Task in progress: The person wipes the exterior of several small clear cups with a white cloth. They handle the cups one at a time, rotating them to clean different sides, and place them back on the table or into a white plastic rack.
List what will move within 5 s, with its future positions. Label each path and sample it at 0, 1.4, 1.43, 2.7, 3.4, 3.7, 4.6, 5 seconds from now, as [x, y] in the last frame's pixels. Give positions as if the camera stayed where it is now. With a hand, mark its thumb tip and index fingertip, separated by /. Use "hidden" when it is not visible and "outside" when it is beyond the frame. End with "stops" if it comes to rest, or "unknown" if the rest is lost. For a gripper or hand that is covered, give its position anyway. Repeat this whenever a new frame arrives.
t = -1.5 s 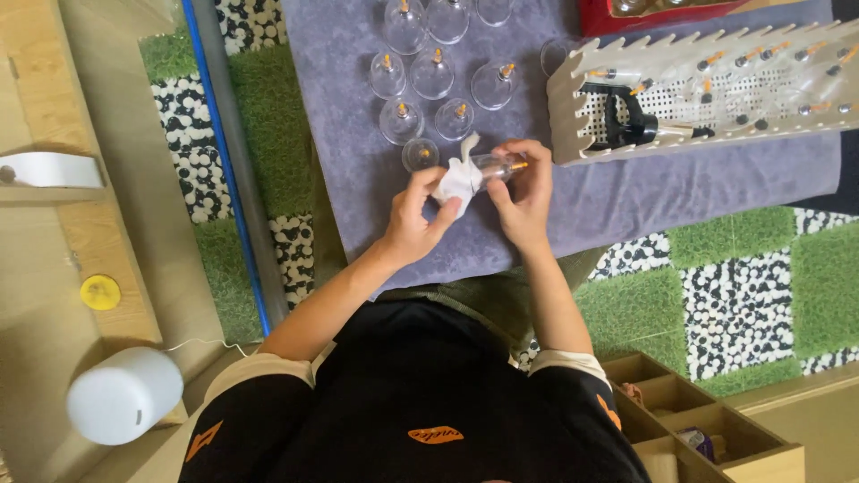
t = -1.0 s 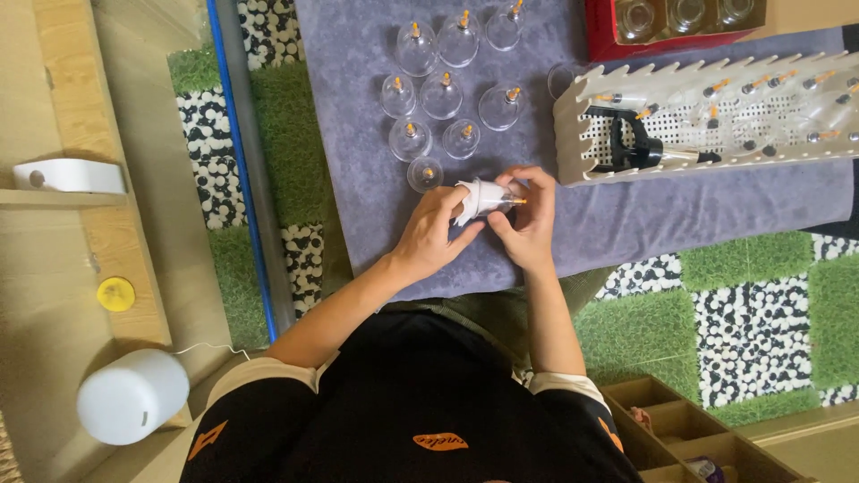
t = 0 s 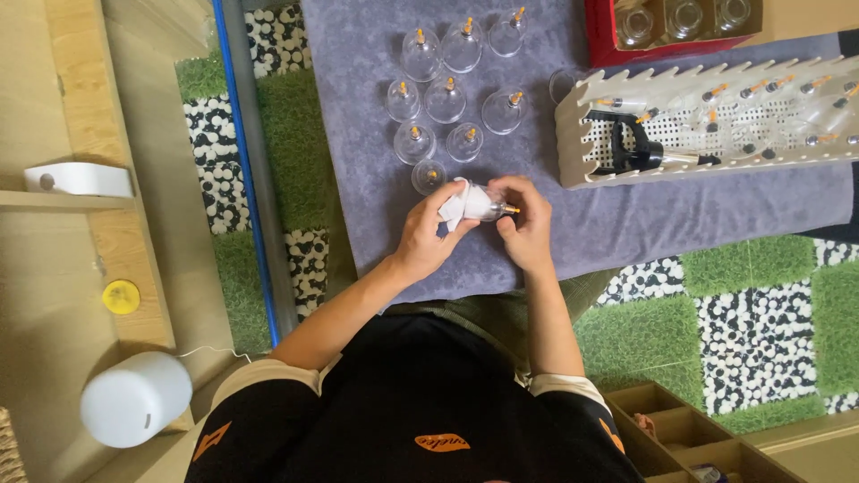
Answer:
white cloth: [463, 205] [459, 202] [459, 202] [456, 201] [454, 184] [455, 189] [464, 196] [467, 205]
clear cup with orange valve: [487, 205] [482, 207] [482, 207] [486, 208] [514, 210] [491, 203] stops
left hand: [477, 219]/[461, 183] [474, 222]/[456, 176] [474, 222]/[456, 176] [480, 226]/[455, 180] [448, 209]/[432, 183] [456, 211]/[437, 181] [464, 221]/[424, 180] [473, 220]/[467, 201]
right hand: [497, 221]/[492, 182] [486, 219]/[491, 187] [485, 219]/[491, 187] [474, 230]/[486, 186] [519, 230]/[521, 186] [479, 219]/[497, 183] stops

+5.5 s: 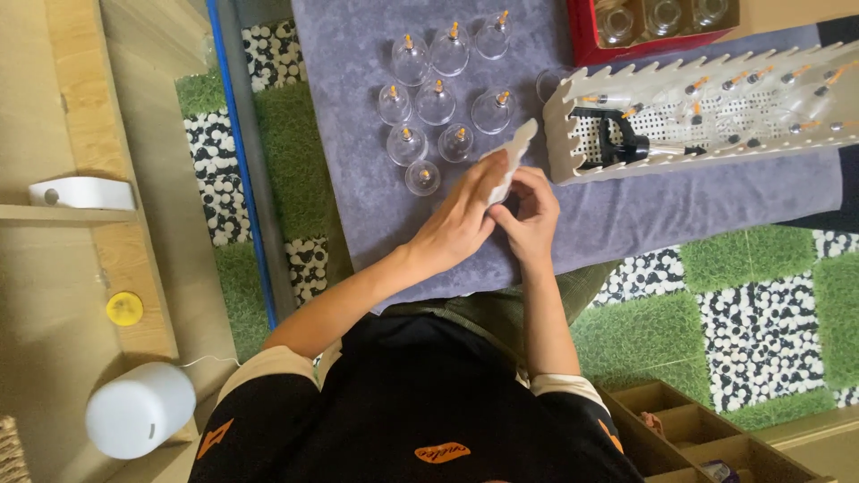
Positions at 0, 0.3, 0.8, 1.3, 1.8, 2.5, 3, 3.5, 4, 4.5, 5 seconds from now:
white cloth: [510, 158] [541, 178] [511, 178] [505, 172] [485, 175] [513, 194] [501, 171] [518, 178] [512, 170] [502, 171] [525, 156]
clear cup with orange valve: [502, 196] [516, 199] [487, 188] [480, 184] [473, 182] [499, 195] [491, 182] [505, 190] [497, 184] [489, 182] [508, 171]
left hand: [494, 204]/[506, 161] [529, 196]/[536, 171] [509, 189]/[508, 171] [504, 183]/[495, 166] [501, 184]/[482, 156] [521, 219]/[511, 178] [513, 196]/[495, 159] [506, 206]/[512, 164] [510, 187]/[500, 149] [499, 179]/[494, 153] [505, 184]/[506, 146]
right hand: [489, 204]/[507, 169] [515, 207]/[531, 181] [552, 184]/[544, 180] [543, 184]/[541, 157] [512, 163]/[508, 160] [559, 159]/[507, 132] [531, 174]/[474, 139] [556, 167]/[493, 144] [536, 162]/[496, 134] [482, 183]/[481, 138] [524, 167]/[509, 133]

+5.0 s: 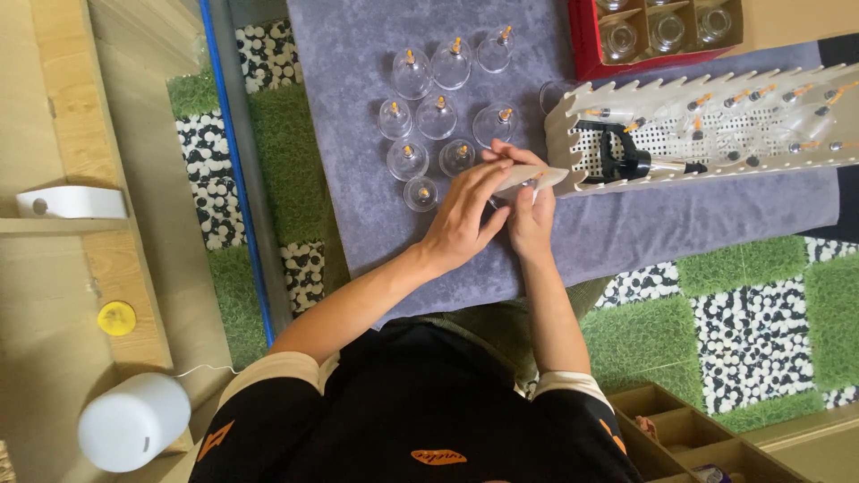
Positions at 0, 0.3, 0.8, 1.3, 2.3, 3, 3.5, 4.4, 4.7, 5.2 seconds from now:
white cloth: [529, 177] [520, 187] [515, 186] [517, 186] [513, 193] [519, 192] [531, 180] [527, 202] [533, 223] [583, 240]
clear cup with orange valve: [511, 192] [504, 200] [499, 201] [501, 200] [494, 200] [497, 199] [510, 191] [498, 199] [501, 197] [508, 187]
right hand: [528, 189]/[512, 153] [490, 204]/[504, 158] [483, 200]/[491, 160] [493, 202]/[502, 158] [475, 207]/[486, 163] [480, 204]/[493, 160] [496, 195]/[510, 152] [485, 212]/[505, 179] [529, 225]/[525, 201] [588, 243]/[589, 227]

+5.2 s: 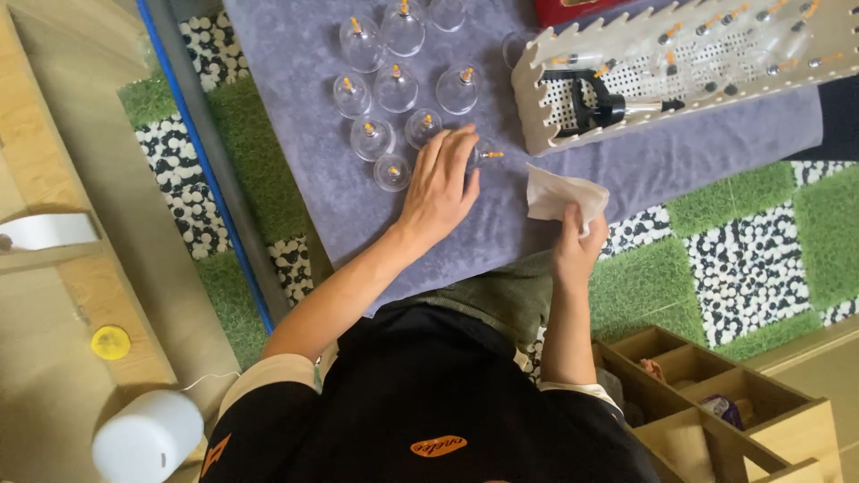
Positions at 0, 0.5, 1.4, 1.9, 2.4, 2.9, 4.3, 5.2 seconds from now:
white cloth: [564, 197] [655, 192] [656, 181] [659, 183] [651, 184] [652, 175] [415, 240] [420, 232]
clear cup with orange valve: hidden hidden hidden [782, 41] [794, 29] [769, 0] [388, 244] [394, 230]
left hand: [476, 167]/[477, 136] [471, 166]/[478, 128] [653, 96]/[689, 79] [746, 84]/[738, 61] [735, 73]/[763, 41] [749, 34]/outside [412, 261]/[388, 217] [409, 249]/[399, 207]
right hand: [570, 200]/[569, 183] [665, 191]/[683, 176] [654, 183]/[654, 171] [661, 182]/[663, 168] [657, 175]/[652, 171] [652, 175]/[655, 162] [422, 257]/[421, 227] [412, 252]/[415, 215]

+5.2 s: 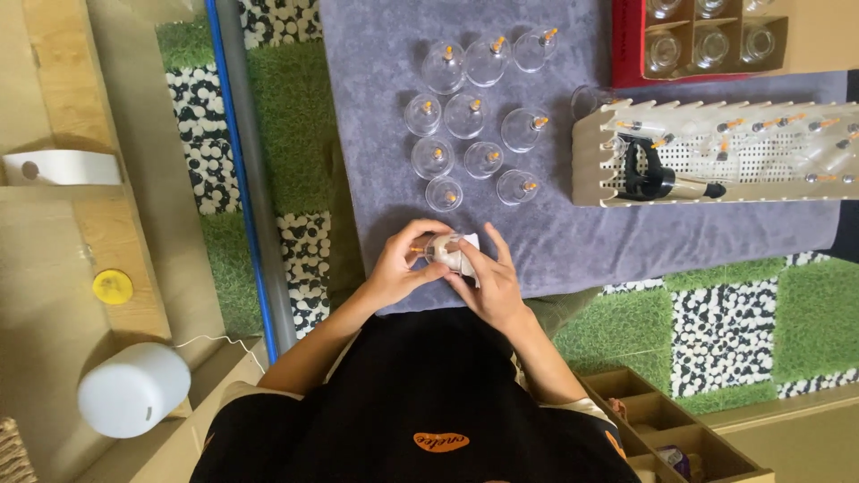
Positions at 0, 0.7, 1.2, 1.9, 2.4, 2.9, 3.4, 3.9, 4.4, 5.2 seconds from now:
white cloth: [462, 254] [455, 257] [479, 262] [481, 242] [484, 241] [482, 243] [484, 241] [489, 232] [482, 241] [487, 233]
clear cup with orange valve: [442, 250] [453, 256] [470, 260] [477, 241] [476, 242] [476, 242] [476, 242] [479, 233] [471, 243] [476, 237]
left hand: [450, 269]/[447, 226] [463, 280]/[457, 236] [471, 273]/[487, 263] [465, 262]/[466, 231] [459, 249]/[451, 241] [456, 250]/[450, 244] [457, 250]/[452, 244] [466, 260]/[457, 234] [469, 270]/[457, 225] [471, 269]/[461, 219]
right hand: [449, 269]/[463, 237] [451, 285]/[454, 248] [471, 276]/[475, 244] [476, 257]/[483, 232] [475, 259]/[483, 238] [473, 260]/[481, 235] [470, 262]/[478, 242] [480, 254]/[485, 240] [474, 260]/[474, 246] [483, 254]/[488, 238]

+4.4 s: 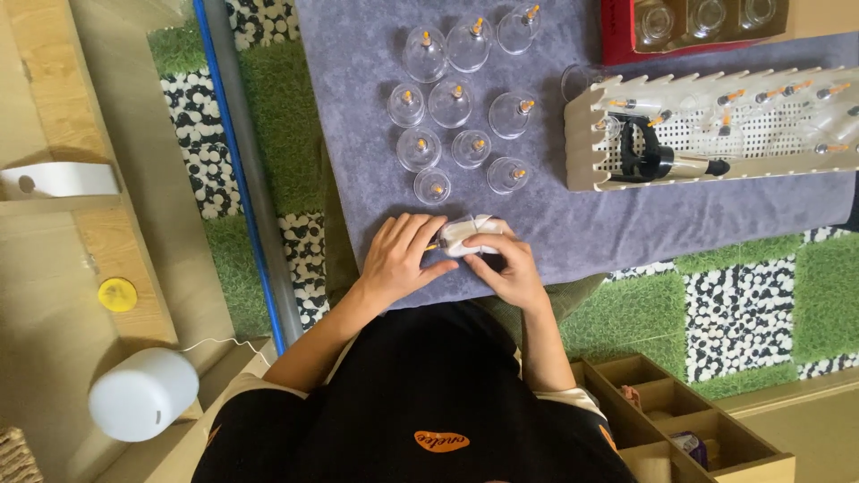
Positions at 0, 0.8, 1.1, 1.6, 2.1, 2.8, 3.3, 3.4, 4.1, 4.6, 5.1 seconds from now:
white cloth: [472, 235] [478, 226] [478, 229] [488, 226] [491, 245] [488, 259] [486, 233] [486, 229] [488, 227] [468, 229] [504, 216]
clear cup with orange valve: [459, 237] [465, 230] [465, 233] [475, 230] [478, 246] [475, 259] [475, 234] [474, 234] [472, 230] [453, 228] [448, 226]
left hand: [459, 265]/[446, 219] [463, 263]/[449, 213] [457, 253]/[449, 217] [451, 261]/[441, 245] [468, 318]/[467, 298] [458, 296]/[444, 286] [456, 292]/[451, 282] [457, 293]/[453, 287] [473, 272]/[476, 236] [457, 248]/[442, 207] [452, 242]/[432, 209]
right hand: [465, 254]/[464, 240] [475, 247]/[480, 231] [469, 251]/[474, 228] [480, 238]/[488, 225] [489, 251]/[497, 240] [486, 262]/[492, 249] [482, 238]/[490, 223] [480, 238]/[488, 224] [478, 235]/[488, 210] [461, 256]/[467, 210] [513, 235]/[519, 209]

